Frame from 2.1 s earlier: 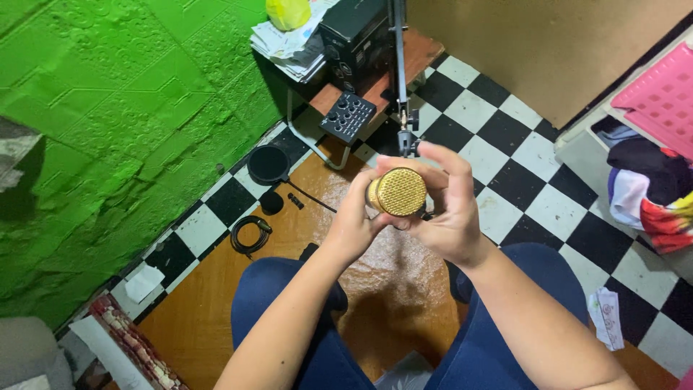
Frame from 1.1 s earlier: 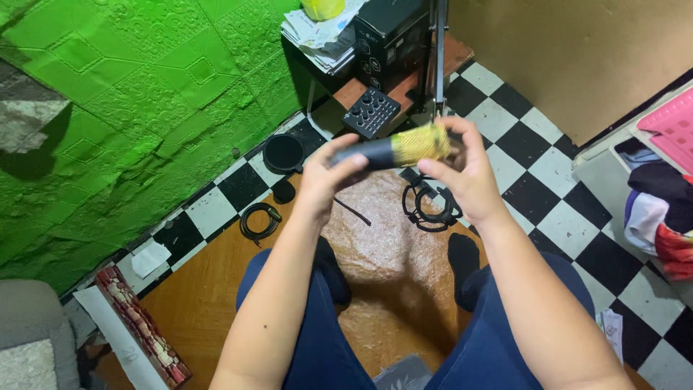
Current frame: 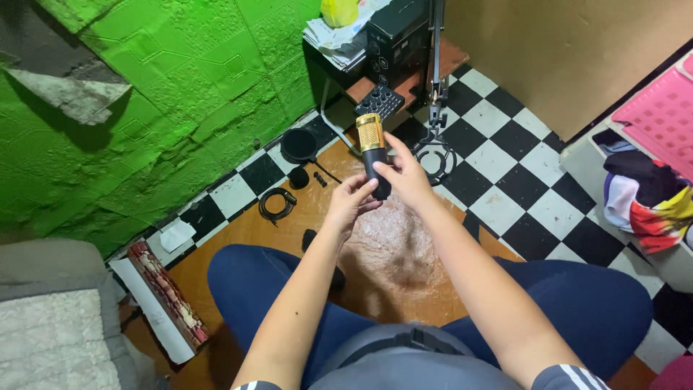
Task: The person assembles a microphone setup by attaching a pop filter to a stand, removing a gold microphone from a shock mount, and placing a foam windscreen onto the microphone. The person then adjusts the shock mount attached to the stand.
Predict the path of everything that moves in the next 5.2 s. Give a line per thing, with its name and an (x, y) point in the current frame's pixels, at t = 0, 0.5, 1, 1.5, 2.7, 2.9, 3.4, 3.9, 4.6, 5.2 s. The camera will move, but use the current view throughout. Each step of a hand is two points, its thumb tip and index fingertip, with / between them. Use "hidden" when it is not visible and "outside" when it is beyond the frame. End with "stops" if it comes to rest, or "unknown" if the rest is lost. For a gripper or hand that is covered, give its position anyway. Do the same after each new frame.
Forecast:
gold and black microphone: (374, 155) (386, 182) (395, 179) (383, 158) (381, 156) (380, 156) (365, 159) (363, 155) (356, 157) (351, 164)
left hand: (373, 183)/(372, 178) (370, 166)/(373, 157) (370, 155)/(378, 152) (369, 143)/(371, 130) (363, 169)/(342, 151) (363, 169)/(342, 151) (334, 155)/(338, 145) (333, 150)/(338, 141) (327, 154)/(348, 155) (328, 160)/(346, 159)
right hand: (377, 167)/(385, 136) (405, 184)/(384, 181) (421, 201)/(395, 201) (408, 165)/(391, 163) (410, 129)/(398, 138) (411, 132)/(398, 140) (382, 171)/(379, 149) (378, 172)/(379, 147) (361, 177)/(370, 142) (362, 173)/(360, 148)

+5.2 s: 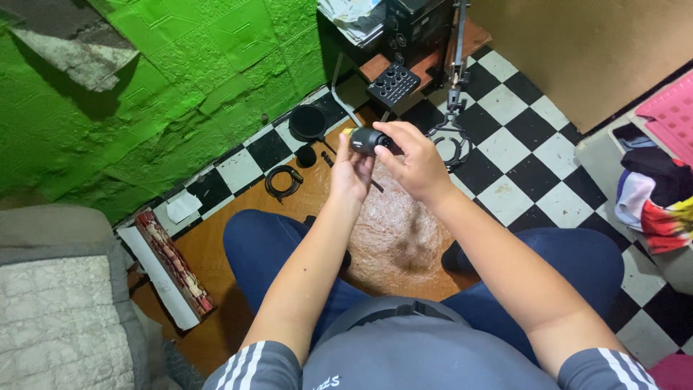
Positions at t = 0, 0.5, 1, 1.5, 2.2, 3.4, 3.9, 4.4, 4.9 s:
gold and black microphone: (365, 141) (337, 157) (324, 182) (328, 190) (318, 179) (319, 170) stops
black ring shock mount: (448, 146) (448, 146) (448, 146) (448, 146) (448, 146) (448, 146) (452, 163) (473, 153) (481, 144)
left hand: (340, 137)/(358, 137) (334, 154)/(341, 156) (329, 176)/(319, 173) (332, 186)/(324, 189) (321, 175)/(316, 182) (355, 178)/(331, 177) (399, 153)/(401, 150) (425, 153)/(431, 153) (424, 139)/(432, 141)
right hand: (377, 149)/(376, 123) (358, 188)/(346, 168) (377, 210)/(370, 197) (393, 230)/(393, 221) (403, 239)/(402, 232) (416, 194)/(417, 189) (469, 160)/(462, 155) (484, 148)/(471, 148) (480, 143)/(468, 140)

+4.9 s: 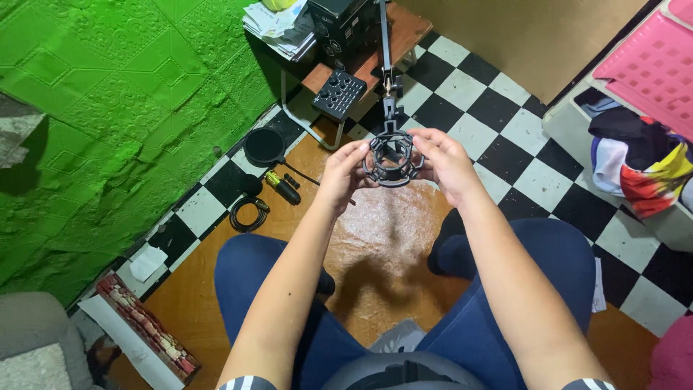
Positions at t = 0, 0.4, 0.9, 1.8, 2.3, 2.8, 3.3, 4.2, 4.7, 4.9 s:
black ring shock mount: (392, 158) (392, 155) (392, 149) (391, 140) (395, 141) (397, 139) (394, 140) stops
left hand: (363, 147)/(373, 146) (374, 131)/(385, 125) (395, 136)/(390, 118) (394, 136)/(392, 119) (397, 138)/(393, 120) (397, 138)/(392, 119) stops
right hand: (419, 141)/(409, 139) (416, 123)/(412, 112) (409, 120)/(407, 110) (417, 118)/(412, 113) (417, 110)/(412, 128) (417, 110)/(412, 114) (411, 125)/(408, 110) (415, 121)/(408, 111) stops

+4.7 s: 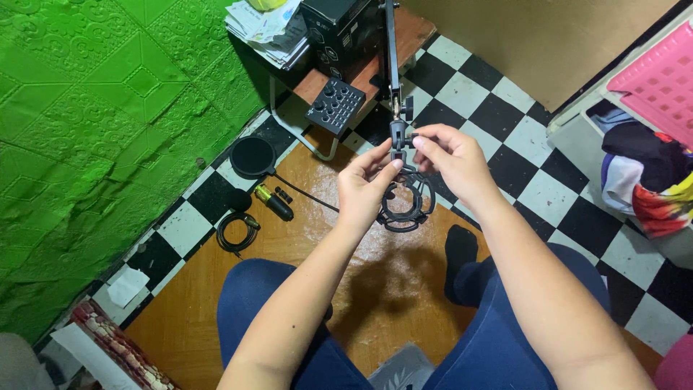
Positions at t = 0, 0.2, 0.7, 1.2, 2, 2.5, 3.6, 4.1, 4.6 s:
black ring shock mount: (406, 199) (406, 198) (406, 200) (407, 200) (406, 200) (406, 200) (408, 200) (407, 201) (392, 200)
black thumb screw: (412, 141) (412, 139) (412, 140) (414, 140) (416, 141) (413, 143) (430, 152) (432, 158) (428, 165)
right hand: (418, 141)/(410, 134) (420, 145)/(413, 135) (420, 153)/(415, 146) (421, 151)/(414, 135) (419, 148)/(414, 134) (420, 141)/(413, 133) (438, 143)/(428, 141) (419, 137)/(424, 153) (411, 140)/(406, 153)

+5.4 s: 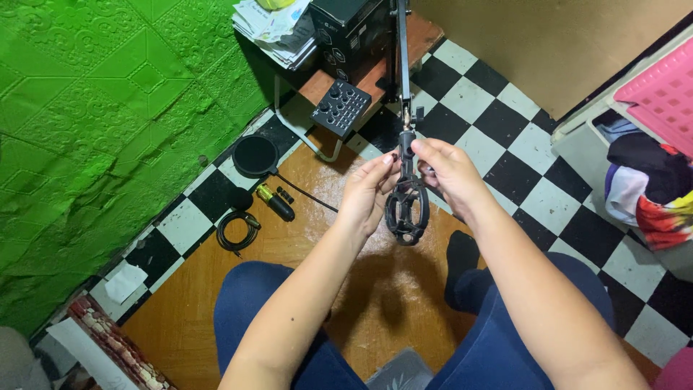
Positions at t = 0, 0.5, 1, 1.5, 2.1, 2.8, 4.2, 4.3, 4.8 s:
black thumb screw: (429, 170) (454, 155) (458, 133) (392, 164) (377, 163) (332, 172) (368, 213) (367, 211) (356, 211)
small metal nut: (394, 156) (383, 150) (367, 147) (373, 160) (364, 159) (320, 173) hidden hidden hidden
left hand: (386, 158)/(397, 153) (377, 154)/(385, 150) (357, 153)/(357, 144) (368, 165)/(367, 153) (362, 166)/(361, 153) (318, 181)/(315, 171) (330, 221)/(334, 203) (331, 223)/(334, 206) (340, 223)/(339, 218)
right hand: (416, 143)/(406, 152) (466, 121)/(458, 148) (451, 140)/(449, 121) (392, 174)/(392, 156) (383, 173)/(385, 150) (341, 169)/(338, 182) (372, 220)/(366, 213) (375, 217)/(365, 213) (365, 222)/(357, 209)

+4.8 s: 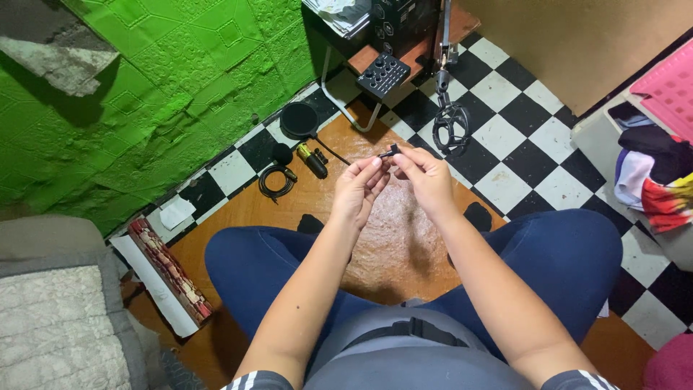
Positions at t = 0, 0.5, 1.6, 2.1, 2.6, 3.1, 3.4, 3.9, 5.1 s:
black thumb screw: (391, 152) (391, 154) (399, 158) (399, 157) (397, 158) (394, 160) (396, 161) (403, 163) (402, 165)
left hand: (375, 161)/(375, 160) (378, 163)/(375, 151) (387, 163)/(389, 153) (382, 159)/(385, 152) (381, 158)/(386, 155) (378, 155)/(382, 164) (380, 159)/(384, 158) (391, 167)/(392, 153) (384, 157)/(387, 151)
right hand: (399, 158)/(392, 148) (398, 160)/(391, 152) (407, 157)/(405, 154) (401, 166)/(404, 151) (400, 163)/(403, 150) (395, 170)/(400, 152) (397, 167)/(400, 155) (410, 152)/(408, 160) (410, 155)/(408, 160)

